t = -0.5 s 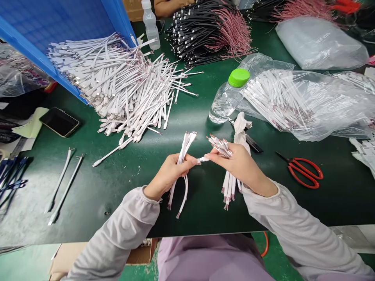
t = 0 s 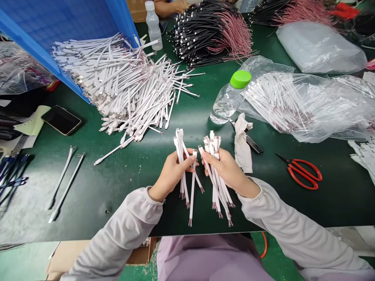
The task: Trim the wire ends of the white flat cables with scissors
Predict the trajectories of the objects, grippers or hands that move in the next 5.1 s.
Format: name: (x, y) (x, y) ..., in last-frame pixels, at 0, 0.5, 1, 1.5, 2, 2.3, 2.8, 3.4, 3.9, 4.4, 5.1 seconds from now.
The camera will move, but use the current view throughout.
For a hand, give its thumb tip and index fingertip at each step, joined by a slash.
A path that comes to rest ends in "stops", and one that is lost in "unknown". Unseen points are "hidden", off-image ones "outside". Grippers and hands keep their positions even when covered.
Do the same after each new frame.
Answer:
bunch of white flat cables: (183, 165) (184, 164) (184, 164) (184, 165) (185, 165) (186, 166) (185, 165) (184, 165) (189, 167) (192, 176) (196, 177)
left hand: (199, 156)/(198, 152) (198, 155)/(198, 149) (198, 155)/(198, 149) (198, 155)/(197, 150) (198, 156)/(199, 149) (201, 160)/(202, 147) (202, 161)/(200, 148) (200, 160)/(192, 146) (196, 154)/(196, 154) (206, 165)/(202, 165) (202, 163)/(201, 163)

